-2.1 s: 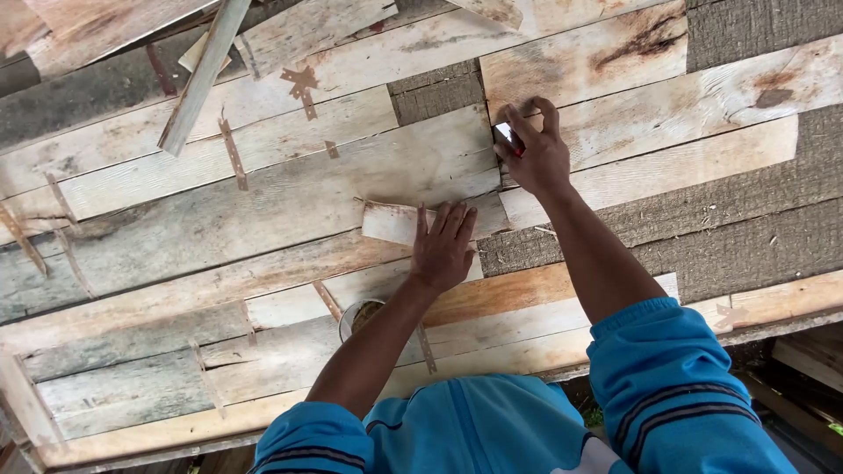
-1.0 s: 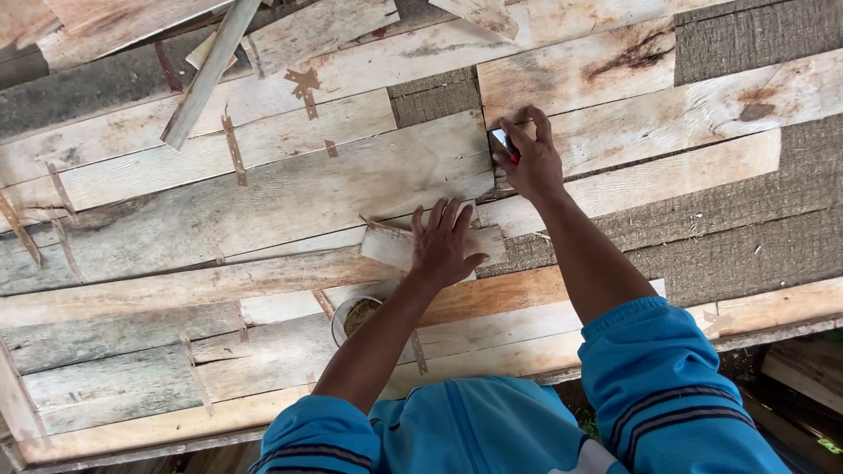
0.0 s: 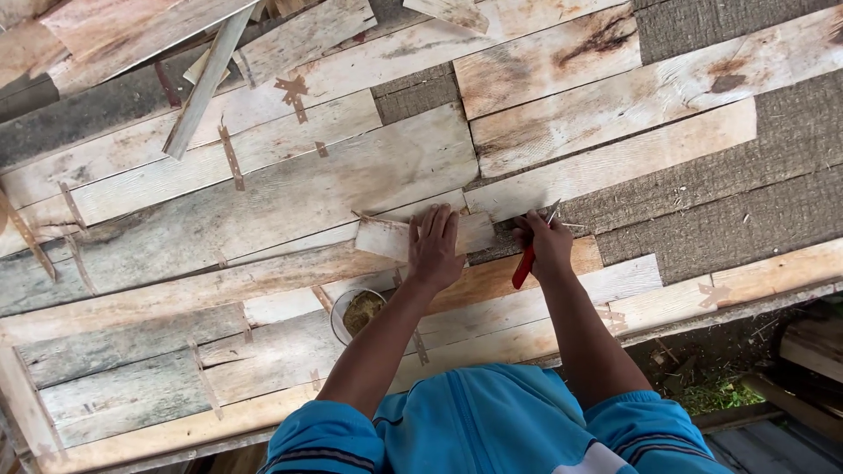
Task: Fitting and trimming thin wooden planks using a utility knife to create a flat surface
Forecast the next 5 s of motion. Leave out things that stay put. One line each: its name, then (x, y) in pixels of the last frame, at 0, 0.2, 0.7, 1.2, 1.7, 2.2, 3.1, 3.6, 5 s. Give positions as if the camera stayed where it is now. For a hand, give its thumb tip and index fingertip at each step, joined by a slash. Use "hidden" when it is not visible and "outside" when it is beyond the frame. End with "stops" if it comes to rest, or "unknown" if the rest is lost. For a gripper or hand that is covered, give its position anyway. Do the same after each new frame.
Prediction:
red utility knife: (528, 258) (526, 257) (529, 256) (521, 264) (507, 240) (483, 149) (481, 149) (481, 149) (497, 161)
small rectangular veneer piece: (407, 240) (407, 239) (406, 242) (410, 247) (398, 206) (397, 93) (408, 104) (404, 98) (402, 98)
left hand: (463, 254)/(456, 214) (462, 252)/(458, 211) (461, 255)/(459, 216) (404, 246)/(403, 225) (366, 206)/(365, 203) (384, 103)/(382, 113) (385, 136)/(368, 105) (383, 127)/(364, 98) (381, 129)/(361, 97)
right hand: (530, 210)/(531, 216) (526, 211)/(529, 214) (514, 217)/(520, 219) (498, 242)/(500, 235) (499, 251)/(502, 245) (460, 141)/(469, 137) (457, 139)/(468, 138) (455, 142)/(467, 138) (499, 117)/(483, 124)

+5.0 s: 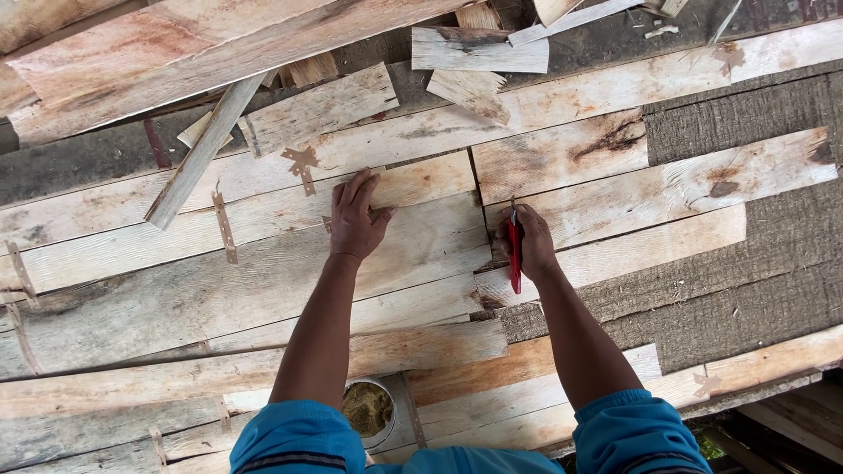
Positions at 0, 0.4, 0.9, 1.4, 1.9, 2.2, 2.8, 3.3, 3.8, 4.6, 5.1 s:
small rectangular veneer piece: (420, 180) (423, 178) (438, 174) (449, 171) (456, 168) (458, 167) (457, 168) (457, 167) (453, 167) stops
left hand: (395, 209)/(378, 177) (395, 205)/(380, 174) (409, 203)/(395, 172) (420, 197)/(407, 171) (429, 193)/(416, 169) (429, 196)/(416, 173) (420, 200)/(403, 173) (436, 191)/(442, 165) (426, 191)/(426, 166) (440, 202)/(445, 171) (456, 209)/(448, 174)
right hand: (519, 209)/(502, 213) (520, 203)/(503, 213) (520, 201)/(501, 211) (519, 202)/(500, 213) (519, 201)/(501, 212) (520, 200)/(501, 213) (519, 200)/(502, 211) (522, 200)/(507, 215) (527, 198)/(508, 211) (512, 197)/(499, 193) (504, 180)/(505, 173)

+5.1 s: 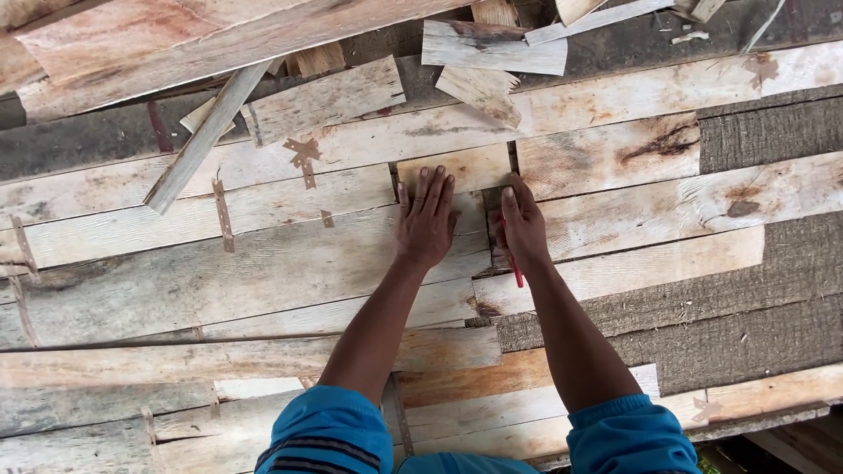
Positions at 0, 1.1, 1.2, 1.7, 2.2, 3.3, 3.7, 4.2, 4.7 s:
red utility knife: (511, 254) (508, 239) (504, 244) (490, 237) (492, 237) (500, 260) (495, 241) stops
left hand: (459, 214)/(453, 177) (470, 214)/(466, 176) (460, 203)/(464, 177) (461, 220)/(461, 175) (468, 219)/(475, 177) stops
right hand: (510, 188)/(512, 179) (495, 213)/(503, 215) (490, 208)/(498, 217) (485, 200)/(489, 208) (484, 200)/(490, 207) (480, 217)/(488, 218) (476, 197)/(490, 206) (478, 198)/(489, 205) (480, 205)/(487, 208)

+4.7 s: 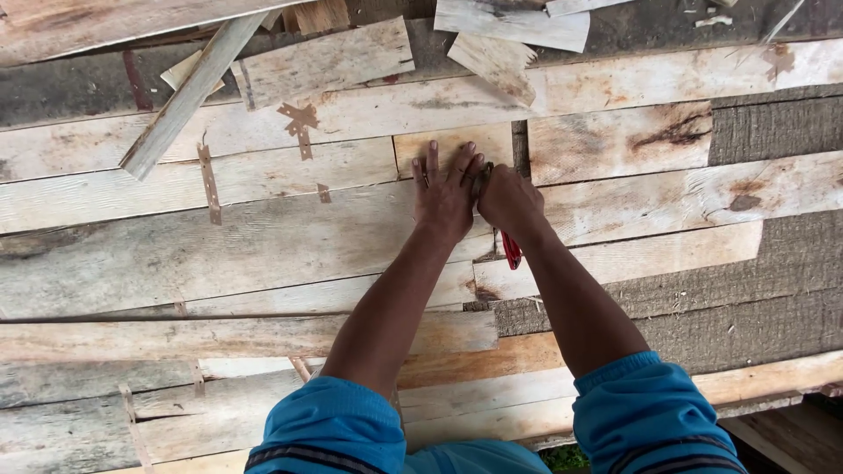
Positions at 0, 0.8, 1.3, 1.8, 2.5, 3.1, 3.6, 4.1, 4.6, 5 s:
red utility knife: (502, 229) (500, 232) (501, 242) (516, 203) (517, 192) stops
left hand: (470, 198)/(480, 156) (470, 198)/(479, 158) (464, 199)/(480, 158) (457, 171)/(461, 144) (457, 167)/(462, 132) (463, 172)/(460, 137) (462, 170)/(459, 133) (446, 166)/(455, 138) stops
right hand: (488, 185)/(494, 189) (487, 192)/(495, 192) (490, 208)/(497, 206) (513, 165)/(519, 175) (515, 154)/(513, 160) stops

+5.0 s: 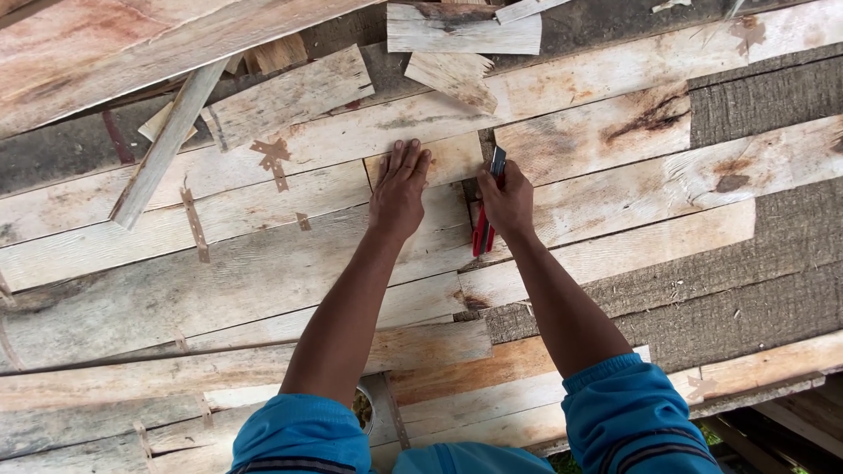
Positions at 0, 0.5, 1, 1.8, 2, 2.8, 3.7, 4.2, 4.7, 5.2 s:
red utility knife: (489, 205) (512, 246) (533, 325) outside (579, 462) (569, 214) (486, 166) (503, 142) (487, 149) (439, 179)
left hand: (424, 185)/(427, 153) (428, 183)/(432, 165) (434, 251)/(431, 216) (474, 468)/(464, 427) (484, 465)/(472, 423) (495, 295)/(448, 272) (438, 225)/(400, 194) (438, 220)/(405, 190) (439, 220)/(394, 191) (439, 220)/(385, 186)
right hand: (481, 170)/(483, 176) (504, 208)/(498, 211) (530, 291)/(520, 281) (549, 458)/(538, 443) (577, 444)/(561, 431) (567, 231)/(557, 202) (474, 179)/(456, 156) (492, 164)/(489, 133) (477, 164)/(485, 142) (443, 184)/(438, 178)

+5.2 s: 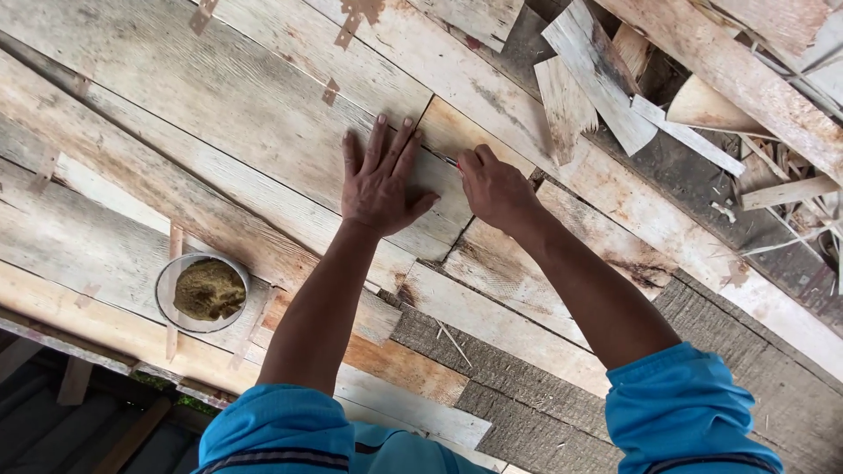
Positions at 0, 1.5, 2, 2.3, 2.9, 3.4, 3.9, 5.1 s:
red utility knife: (464, 167) (475, 180) (480, 183) (496, 194) (506, 200) (546, 226) (531, 222) (521, 214)
right hand: (463, 174)/(464, 165) (487, 194)/(486, 183) (498, 201)/(495, 188) (511, 206)/(507, 198) (520, 218)/(515, 207) (524, 222)/(536, 222) (518, 197)/(528, 196) (534, 192)/(536, 182)

